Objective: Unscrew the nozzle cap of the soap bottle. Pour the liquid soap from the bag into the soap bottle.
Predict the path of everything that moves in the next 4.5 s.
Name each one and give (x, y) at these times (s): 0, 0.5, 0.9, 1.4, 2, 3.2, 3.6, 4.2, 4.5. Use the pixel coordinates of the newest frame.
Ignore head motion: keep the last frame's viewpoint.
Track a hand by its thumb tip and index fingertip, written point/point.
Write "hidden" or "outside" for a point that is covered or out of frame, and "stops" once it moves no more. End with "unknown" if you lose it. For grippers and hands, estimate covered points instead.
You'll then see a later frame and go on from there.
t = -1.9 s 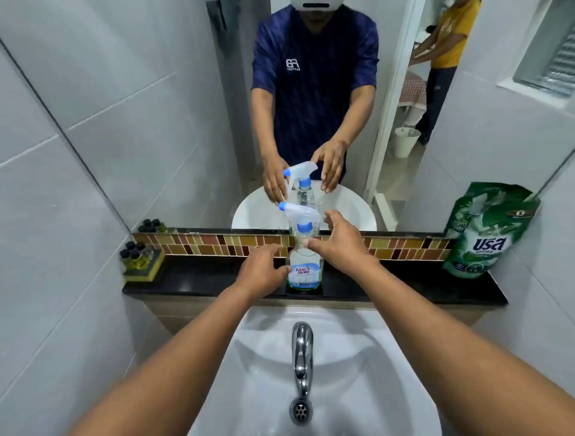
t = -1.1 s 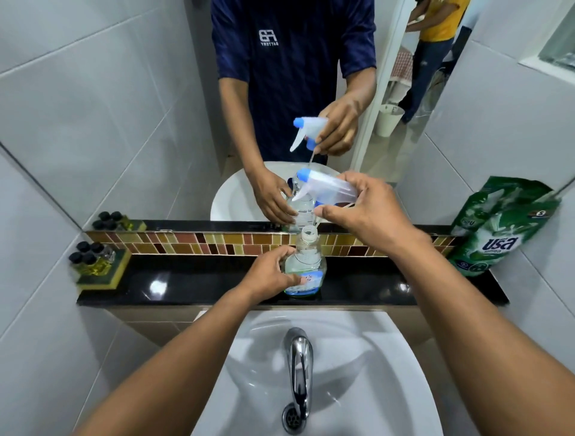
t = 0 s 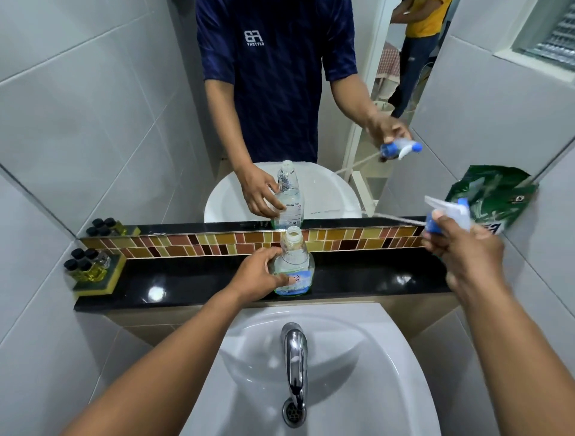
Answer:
white and blue spray nozzle cap: (450, 215) (341, 262) (334, 261) (337, 267) stops
green liquid soap refill bag: (499, 218) (499, 218) (499, 218) (499, 218) (514, 220) (383, 225) (386, 210) (374, 203) (369, 199)
left hand: (294, 281)/(288, 256) (293, 280)/(286, 254) (298, 279)/(287, 245) (357, 269)/(361, 265) (496, 200)/(486, 197) (305, 191)/(301, 183) (308, 197)/(300, 193) (295, 216)/(279, 216) (291, 219)/(272, 224)
right hand: (426, 220)/(428, 225) (329, 261)/(337, 269) (328, 259)/(347, 267) (428, 250)/(429, 254) (496, 238)/(492, 235) (426, 269)/(423, 268) (451, 247)/(448, 245) (452, 208)/(453, 211) (449, 195)/(448, 201)

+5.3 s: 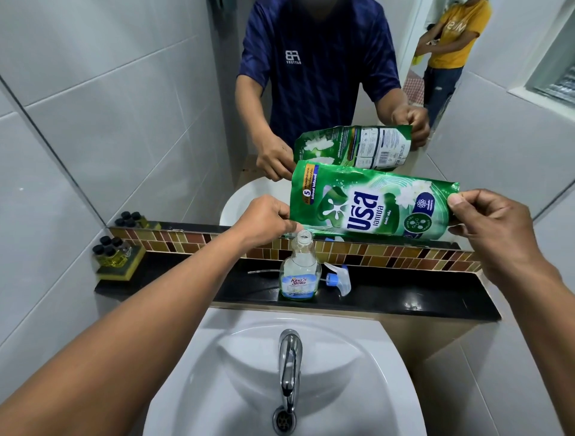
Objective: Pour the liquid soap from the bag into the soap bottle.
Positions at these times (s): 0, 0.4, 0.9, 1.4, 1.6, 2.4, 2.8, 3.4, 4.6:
green liquid soap refill bag: (370, 203) (369, 200) (366, 196) (365, 195) (366, 193) (367, 191) (366, 190) (363, 188) (363, 186)
right hand: (450, 196)/(446, 204) (450, 186)/(445, 197) (450, 177)/(445, 187) (450, 173)/(444, 180) (451, 168)/(446, 178) (455, 164)/(449, 170) (453, 162)/(447, 168) (449, 158)/(447, 168) (449, 152)/(446, 161)

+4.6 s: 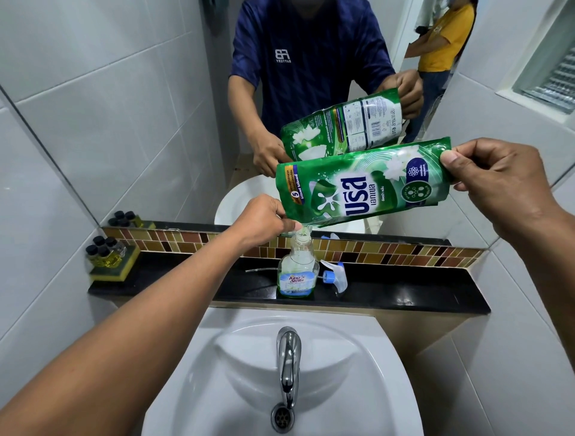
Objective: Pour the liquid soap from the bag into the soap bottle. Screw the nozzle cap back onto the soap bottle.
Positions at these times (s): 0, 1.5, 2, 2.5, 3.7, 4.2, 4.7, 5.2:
white and blue spray nozzle cap: (336, 276) (336, 276) (336, 276) (336, 276) (336, 276) (331, 272) (349, 269) (460, 229)
green liquid soap refill bag: (363, 183) (364, 188) (368, 212) (377, 234) (481, 247) stops
left hand: (299, 227)/(296, 222) (298, 228)/(293, 226) (296, 231)/(286, 234) (325, 209)/(320, 212) (435, 258)/(428, 245) (292, 278)/(279, 250) (296, 276)/(286, 252) (299, 278)/(296, 253)
right hand: (446, 150)/(443, 159) (448, 161)/(443, 169) (448, 211)/(445, 218) (434, 279)/(429, 280) (430, 291)/(430, 284) (322, 265)/(348, 268) (347, 258)/(350, 276) (426, 224)/(471, 223)

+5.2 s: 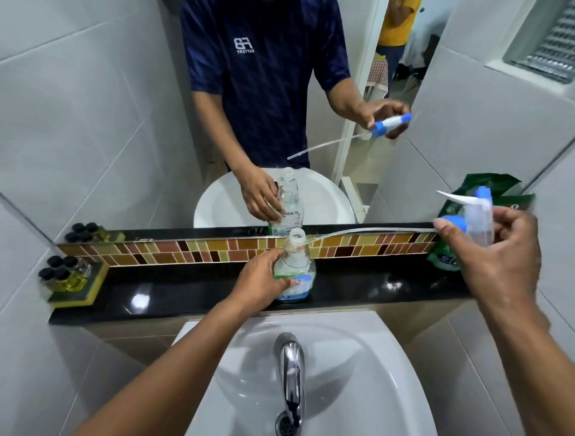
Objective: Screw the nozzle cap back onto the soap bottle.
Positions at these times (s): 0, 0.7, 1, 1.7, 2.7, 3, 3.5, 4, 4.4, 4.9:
clear plastic soap bottle: (295, 270) (294, 270) (294, 272) (296, 272) (296, 271) (297, 273) (284, 285) (292, 329) (319, 358) (318, 375)
white and blue spray nozzle cap: (473, 218) (298, 207) (289, 221) (298, 222) (295, 220) (297, 223) (296, 214) (305, 243) (346, 247) (347, 257)
left hand: (295, 283)/(289, 255) (293, 284)/(291, 253) (292, 283)/(289, 253) (292, 284)/(291, 255) (288, 288)/(287, 265) (295, 300)/(291, 270) (283, 313)/(282, 276) (291, 358)/(292, 309) (313, 392)/(309, 334) (313, 415)/(306, 346)
right hand: (438, 216)/(486, 210) (295, 238)/(305, 201) (292, 240)/(298, 220) (293, 246)/(298, 224) (290, 242)/(290, 216) (293, 245)/(297, 225) (287, 250)/(294, 228) (295, 298)/(289, 248) (351, 332)/(327, 266) (360, 352)/(316, 268)

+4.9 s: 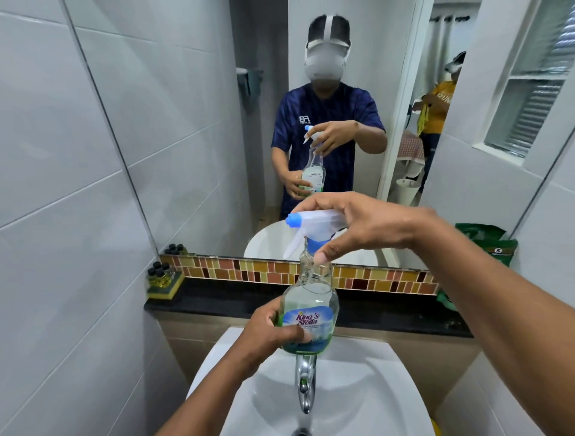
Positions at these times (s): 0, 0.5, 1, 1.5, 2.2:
clear plastic soap bottle: (309, 310) (254, 297) (223, 289) (202, 274) (188, 266)
white and blue spray nozzle cap: (315, 226) (251, 211) (221, 205) (209, 222) (187, 233)
left hand: (306, 339)/(308, 307) (256, 325)/(263, 291) (226, 316)/(236, 286) (202, 291)/(205, 271) (182, 275)/(179, 266)
right hand: (313, 255)/(302, 228) (247, 239)/(252, 217) (208, 233)/(218, 195) (206, 279)/(209, 257) (191, 272)/(199, 252)

